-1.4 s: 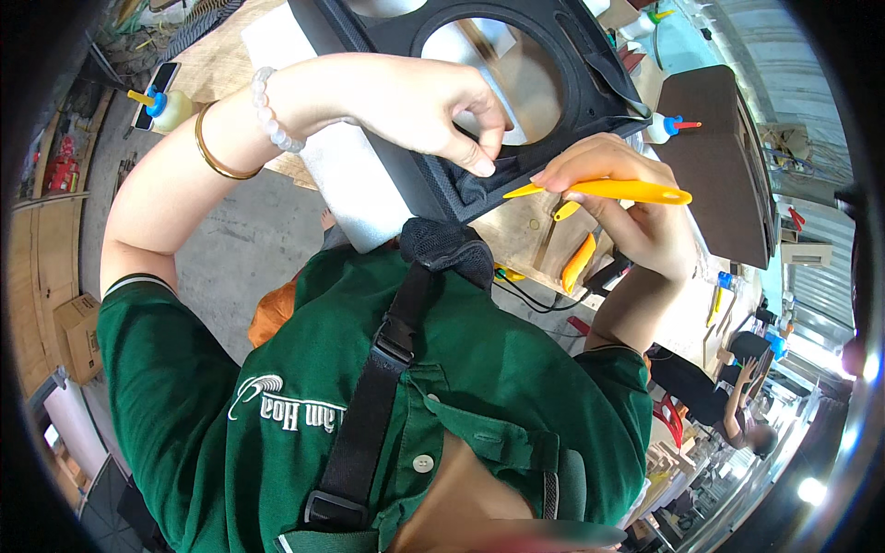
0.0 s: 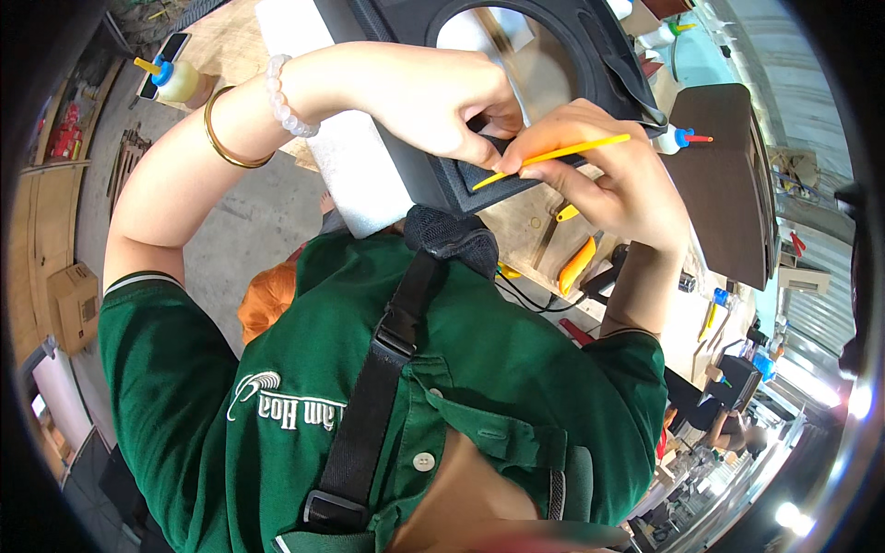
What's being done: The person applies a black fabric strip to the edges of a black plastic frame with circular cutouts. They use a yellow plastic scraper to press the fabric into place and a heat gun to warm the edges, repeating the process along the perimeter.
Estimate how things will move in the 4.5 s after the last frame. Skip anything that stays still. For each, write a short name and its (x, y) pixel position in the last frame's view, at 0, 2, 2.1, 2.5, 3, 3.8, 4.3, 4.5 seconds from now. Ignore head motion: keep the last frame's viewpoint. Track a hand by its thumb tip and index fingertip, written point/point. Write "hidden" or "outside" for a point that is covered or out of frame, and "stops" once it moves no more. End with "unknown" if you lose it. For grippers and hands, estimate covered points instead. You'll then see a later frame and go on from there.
black speaker cabinet with circular cutouts: (484, 69) (447, 91) (447, 91) (484, 99) (488, 81) (454, 46) (420, 43) (396, 39)
wide yellow plastic scraper: (550, 156) (460, 65) (453, 63) (449, 96) (467, 100) (625, 199) (574, 183) (546, 196)
right hand: (533, 171)/(520, 159) (454, 82)/(470, 106) (441, 87)/(466, 115) (434, 48)/(452, 87) (444, 75)/(459, 107) (630, 169)/(619, 148) (548, 172)/(537, 150) (514, 182)/(507, 154)

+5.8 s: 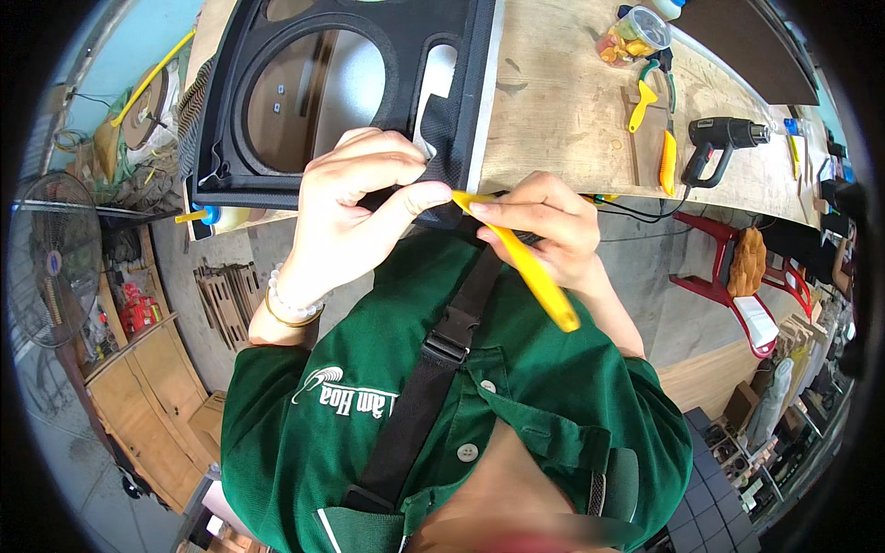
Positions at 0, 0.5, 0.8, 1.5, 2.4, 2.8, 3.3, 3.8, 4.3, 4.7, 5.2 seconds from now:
black speaker cabinet with circular cutouts: (346, 83) (346, 99) (346, 100) (343, 96) (339, 85) (337, 91) (335, 88) (370, 61) (431, 49) (436, 58) (383, 67)
wide yellow plastic scraper: (519, 259) (504, 274) (449, 284) (472, 309) (588, 182) (498, 95) (474, 97) (663, 155) (643, 158) stops
black heat gun: (719, 142) (719, 142) (719, 142) (719, 142) (719, 142) (719, 142) (719, 142) (719, 142) (719, 142) (722, 141) (757, 128)
left hand: (445, 199)/(421, 184) (413, 198)/(405, 182) (407, 170)/(411, 171) (394, 179)/(407, 177) (423, 240)/(411, 191) (426, 234)/(414, 189) (425, 234)/(413, 190) (407, 217)/(395, 178) (392, 204)/(369, 173) (386, 179)/(364, 170) (273, 112)/(294, 111)
right hand: (480, 227)/(476, 202) (454, 264)/(467, 259) (426, 254)/(433, 254) (481, 266)/(442, 220) (529, 154)/(524, 119) (460, 109)/(468, 87) (455, 107)/(463, 97) (639, 152)/(657, 145) (718, 161)/(722, 169) (703, 147)/(707, 164) (732, 129)/(730, 134)

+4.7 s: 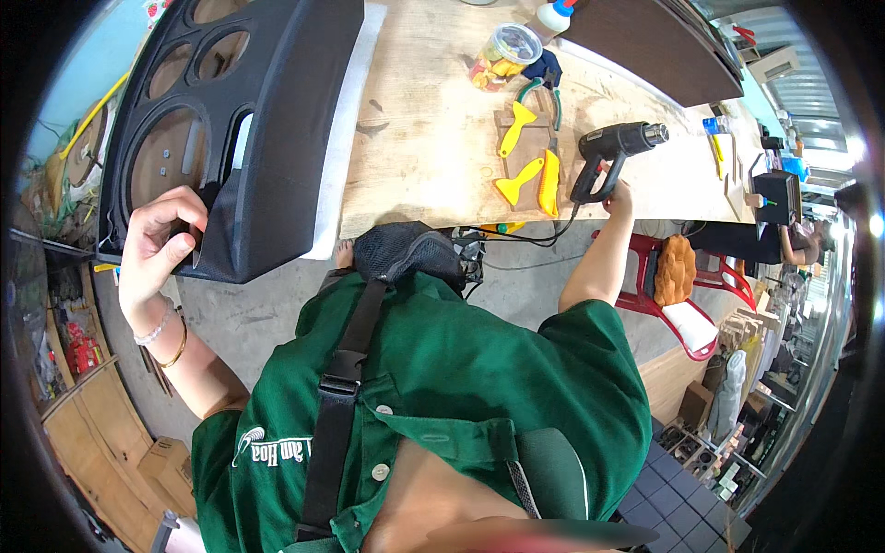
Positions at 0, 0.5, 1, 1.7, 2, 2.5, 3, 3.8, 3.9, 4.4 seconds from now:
black speaker cabinet with circular cutouts: (235, 131) (201, 145) (216, 127) (242, 125) (244, 124) (247, 122) (234, 130) (226, 137) stops
black heat gun: (614, 151) (653, 130) (528, 73) (259, 333) (287, 351) (311, 362) (129, 432) (612, 138) (609, 146) (612, 160)
left hand: (193, 246)/(199, 233) (131, 193)/(147, 189) (101, 232)/(110, 199) (117, 226)/(126, 203) (118, 225)/(128, 203) (119, 226)/(128, 204) (108, 230)/(123, 202) (93, 246)/(106, 215) (93, 249)/(105, 220) (92, 257)/(104, 236)
right hand: (602, 161)/(608, 178) (632, 137)/(632, 144) (667, 46)/(741, 18) (116, 282)/(70, 237) (118, 283)/(76, 240) (120, 289)/(81, 244) (253, 337)/(206, 259) (606, 170)/(596, 173) (602, 172)/(593, 173) (594, 182)/(589, 179)

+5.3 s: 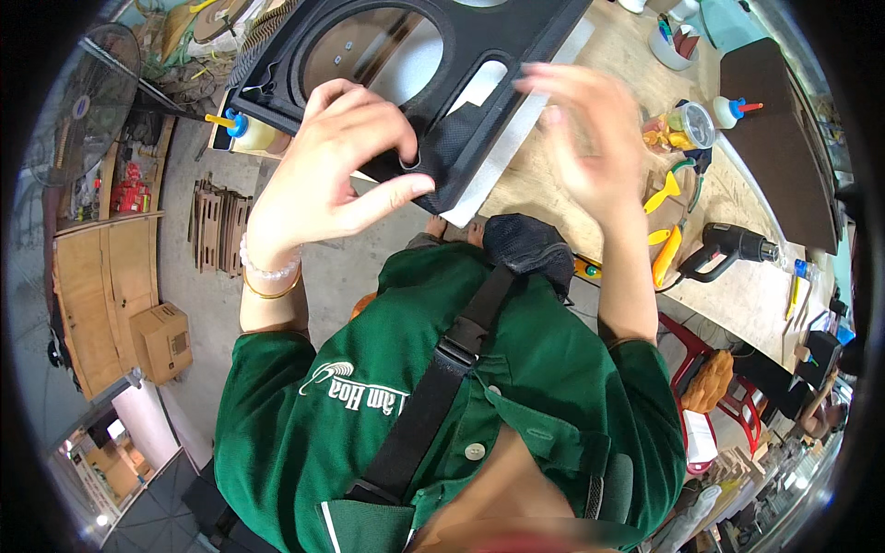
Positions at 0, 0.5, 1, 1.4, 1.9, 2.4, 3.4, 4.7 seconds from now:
black speaker cabinet with circular cutouts: (408, 62) (404, 65) (406, 66) (402, 71) (396, 70) (424, 59) (407, 82) (397, 104)
wide yellow plastic scraper: (657, 236) (657, 236) (657, 236) (657, 236) (657, 236) (654, 236) (491, 198) (524, 38)
left hand: (430, 188)/(407, 160) (420, 215)/(414, 176) (434, 160)/(418, 149) (434, 163)/(418, 148) (415, 169)/(397, 149) (419, 163)/(401, 147) (422, 165)/(416, 140) (444, 90)/(447, 69)
right hand: (568, 119)/(555, 93) (461, 182)/(466, 161) (449, 141)/(453, 134) (444, 232)/(456, 180) (436, 227)/(445, 183) (638, 224)/(659, 245) (453, 183)/(444, 168) (514, 45)/(491, 42)

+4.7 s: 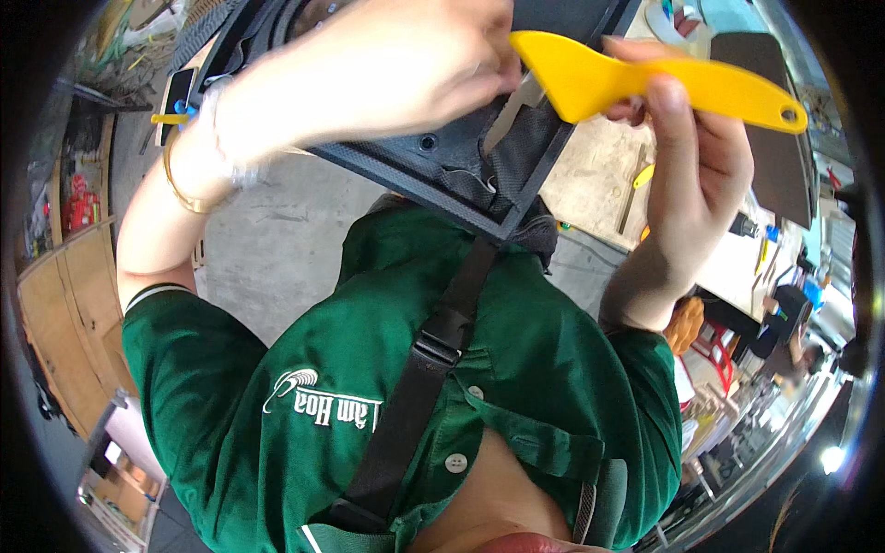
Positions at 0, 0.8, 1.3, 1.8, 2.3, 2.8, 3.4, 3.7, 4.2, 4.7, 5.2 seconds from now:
black speaker cabinet with circular cutouts: (429, 97) (457, 66) (452, 68) (445, 73) (442, 70) (452, 66) (449, 95) stops
wide yellow plastic scraper: (657, 83) (636, 162) (602, 195) (591, 199) (631, 183) (582, 191) (492, 179) (561, 125) (535, 202) (553, 86) (359, 142)
left hand: (494, 84)/(496, 57) (490, 196)/(482, 173) (498, 173)/(470, 164) (481, 165)/(492, 153) (500, 193)/(470, 152) (479, 176)/(478, 154) (449, 98)/(430, 101) (400, 60)/(389, 73) (329, 63)/(338, 82) (129, 175)/(168, 21) (121, 220)/(80, 105)
right hand: (651, 91)/(607, 64) (612, 152)/(607, 125) (552, 206)/(573, 177) (534, 199)/(562, 176) (588, 181)/(583, 164) (582, 201)/(537, 181) (523, 163)/(484, 171) (557, 147)/(522, 142) (540, 175)/(509, 167) (501, 148)/(485, 127) (429, 175)/(434, 162)

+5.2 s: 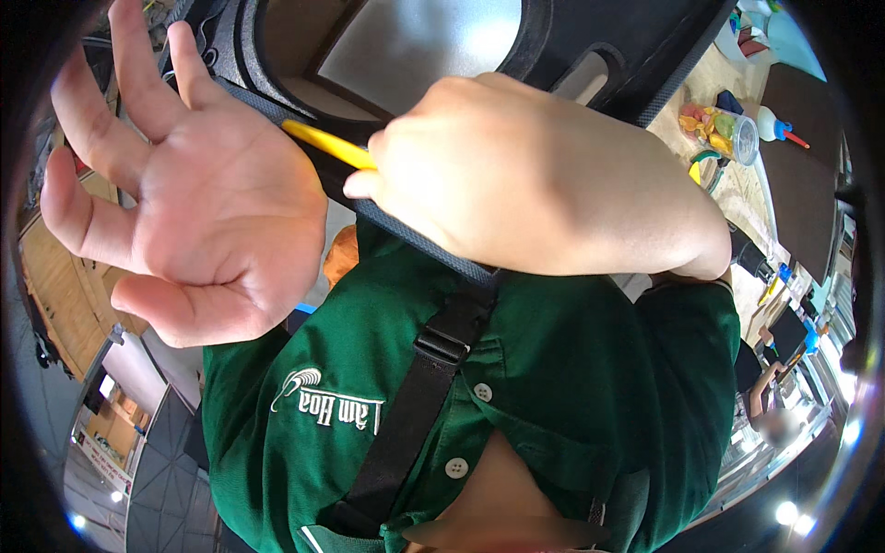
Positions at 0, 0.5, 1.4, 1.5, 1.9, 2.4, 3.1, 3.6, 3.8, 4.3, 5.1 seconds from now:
black speaker cabinet with circular cutouts: (470, 62) (470, 62) (460, 86) (475, 97) (478, 66) (461, 72) (473, 75) (463, 80) (461, 78) (472, 76) (470, 73)
wide yellow plastic scraper: (339, 148) (365, 117) (655, 105) (726, 180) (680, 241) (612, 193) (604, 196) (599, 215) (598, 215) (636, 227) (607, 201)
right hand: (415, 200)/(426, 179) (443, 150)/(433, 134) (677, 129)/(660, 75) (710, 169)/(697, 113) (744, 271)/(681, 162) (513, 187)/(536, 170) (497, 185)/(524, 171) (507, 203)/(532, 188) (502, 202)/(525, 190) (523, 196)/(554, 189) (502, 192)/(527, 184)

